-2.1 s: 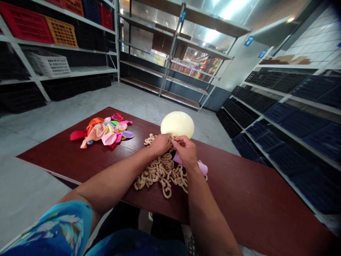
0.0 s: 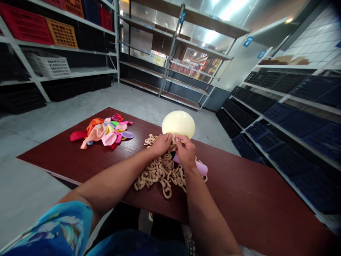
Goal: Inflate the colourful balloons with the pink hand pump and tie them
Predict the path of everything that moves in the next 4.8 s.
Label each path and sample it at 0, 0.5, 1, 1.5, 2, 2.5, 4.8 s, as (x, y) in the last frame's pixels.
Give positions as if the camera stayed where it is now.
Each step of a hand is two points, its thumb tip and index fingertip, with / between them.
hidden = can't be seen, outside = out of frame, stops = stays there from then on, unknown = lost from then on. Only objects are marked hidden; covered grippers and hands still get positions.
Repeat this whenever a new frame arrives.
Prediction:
pale yellow balloon: (178, 124) (176, 122) (175, 120) (177, 122) (173, 126) (172, 127) hidden
red Hello Kitty balloon: (117, 117) (117, 117) (117, 117) (117, 117) (117, 117) (117, 117) (127, 111)
left hand: (173, 135)/(174, 141) (173, 136)/(173, 142) (174, 136)/(174, 144) (176, 136)/(173, 144) (184, 147)/(177, 153) (184, 148)/(177, 153) (174, 145)/(174, 141)
right hand: (177, 139)/(175, 136) (174, 140)/(175, 140) (180, 138)/(179, 139) (181, 141)/(178, 138) (188, 139)/(190, 139) (188, 140)/(190, 139) (135, 111)/(137, 110)

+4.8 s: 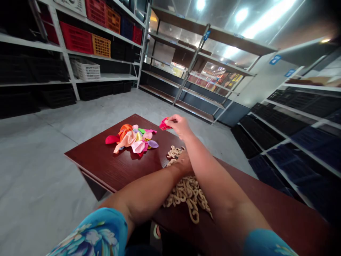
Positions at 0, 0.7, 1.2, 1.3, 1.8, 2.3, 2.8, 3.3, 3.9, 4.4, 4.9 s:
red Hello Kitty balloon: (165, 124) (215, 155) (178, 139) (170, 139) (172, 137) (200, 151) (193, 145) (179, 139) (181, 142) (185, 145) (182, 147)
pink hand pump: (217, 184) (217, 184) (217, 186) (209, 178) (222, 170) (220, 165) (228, 166) (212, 169) stops
left hand: (201, 163)/(201, 158) (209, 165)/(204, 152) (188, 136)/(188, 140) (181, 134)/(180, 137) (179, 138)/(179, 133) (207, 162)/(203, 160) (200, 150)/(199, 150) (182, 136)/(182, 132) (188, 140)/(187, 137) (193, 141)/(192, 143) (190, 139)/(194, 143)
right hand: (167, 123)/(168, 122) (217, 147)/(213, 143) (206, 174)/(204, 163) (207, 187)/(205, 172) (217, 180)/(219, 165) (214, 173)/(221, 160) (221, 173)/(228, 160) (210, 178)/(212, 164) (209, 177)/(211, 164) (207, 176)/(210, 164) (205, 176)/(209, 162)

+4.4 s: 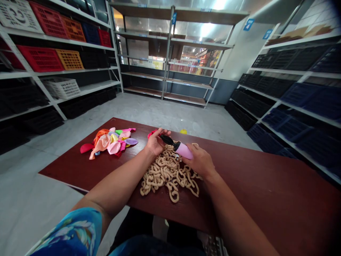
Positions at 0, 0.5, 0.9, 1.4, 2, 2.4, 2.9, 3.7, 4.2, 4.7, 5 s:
red Hello Kitty balloon: (151, 134) (149, 136) (149, 136) (141, 137) (130, 128) (127, 124) (124, 127) (121, 128) (128, 127) (119, 127) (128, 125)
pink hand pump: (181, 149) (179, 149) (179, 150) (179, 147) (179, 147) (173, 146) (180, 148) (180, 148) (174, 147) (181, 149) (175, 148)
left hand: (162, 129)/(163, 130) (159, 127)/(164, 130) (158, 128)/(165, 130) (145, 123)/(153, 133) (146, 123)/(150, 133) (143, 121)/(149, 131) (141, 121)/(147, 131) (139, 120)/(144, 129) (149, 122)/(152, 132) (139, 119)/(143, 129) (151, 122)/(154, 133)
right hand: (183, 157)/(185, 145) (181, 158)/(183, 144) (181, 158)/(183, 144) (187, 156)/(190, 150) (187, 156)/(191, 151) (183, 154)/(188, 150) (189, 157)/(191, 150) (191, 157)/(192, 149) (183, 157)/(187, 151) (191, 158)/(192, 147) (182, 157)/(188, 151)

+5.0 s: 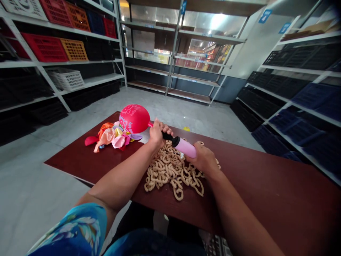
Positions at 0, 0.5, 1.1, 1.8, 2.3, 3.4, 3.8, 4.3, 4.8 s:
red Hello Kitty balloon: (134, 119) (119, 115) (133, 124) (130, 118) (120, 116) (124, 117) (132, 122) (121, 104) (138, 113)
pink hand pump: (182, 145) (189, 145) (181, 144) (183, 144) (188, 145) (189, 146) (181, 145) (189, 144) (191, 140)
left hand: (157, 117)/(160, 129) (141, 110)/(146, 122) (155, 115)/(158, 127) (154, 116)/(156, 127) (146, 113)/(149, 123) (146, 114)/(149, 124) (159, 116)/(161, 129) (152, 101)/(155, 113) (166, 111)/(169, 123)
right hand: (188, 155)/(193, 149) (197, 155)/(199, 147) (185, 156)/(192, 148) (188, 154)/(194, 148) (196, 155)/(199, 147) (196, 156)/(196, 146) (185, 156)/(189, 147) (193, 154)/(195, 145) (195, 147)/(200, 140)

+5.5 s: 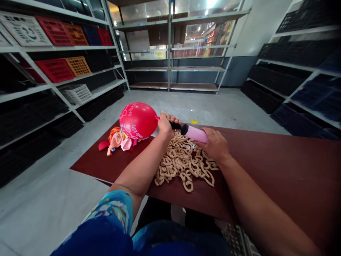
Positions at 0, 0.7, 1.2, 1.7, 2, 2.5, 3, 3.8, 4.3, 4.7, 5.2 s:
red Hello Kitty balloon: (139, 121) (134, 120) (129, 120) (137, 120) (128, 117) (132, 117) (126, 118) (129, 118) (133, 117) (139, 119) (145, 120)
pink hand pump: (192, 132) (194, 133) (198, 132) (192, 132) (195, 132) (194, 131) (199, 131) (196, 131) (194, 133) (195, 134) (231, 152)
left hand: (162, 110)/(167, 120) (157, 109)/(162, 118) (153, 109)/(158, 117) (162, 110)/(167, 120) (155, 108)/(160, 117) (158, 109)/(163, 118) (152, 108)/(158, 116) (156, 108)/(161, 117) (161, 112)/(165, 120) (166, 114)/(171, 122) (168, 116)/(172, 123)
right hand: (197, 141)/(203, 130) (202, 142)/(205, 130) (206, 140)/(209, 130) (198, 141)/(203, 128) (203, 140)/(206, 129) (200, 139)/(205, 127) (207, 139)/(209, 127) (205, 140)/(205, 128) (202, 141)/(203, 128) (199, 142)/(203, 126) (198, 143)/(198, 136)

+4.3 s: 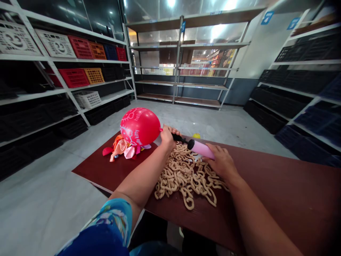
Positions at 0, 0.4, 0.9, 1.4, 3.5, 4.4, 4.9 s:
red Hello Kitty balloon: (140, 127) (146, 129) (151, 130) (143, 126) (252, 133) (154, 115) (203, 133)
pink hand pump: (198, 147) (198, 149) (233, 171) (231, 163) (257, 183) stops
left hand: (166, 124)/(170, 132) (172, 127)/(175, 134) (173, 128)/(177, 135) (172, 126)/(178, 133) (202, 134)/(197, 140) (174, 130)/(174, 133) (187, 137)/(188, 140)
right hand: (205, 156)/(206, 143) (201, 157)/(206, 141) (201, 157)/(201, 150) (221, 163)/(227, 160) (205, 150)/(202, 148) (203, 154)/(204, 152) (212, 149)/(213, 145)

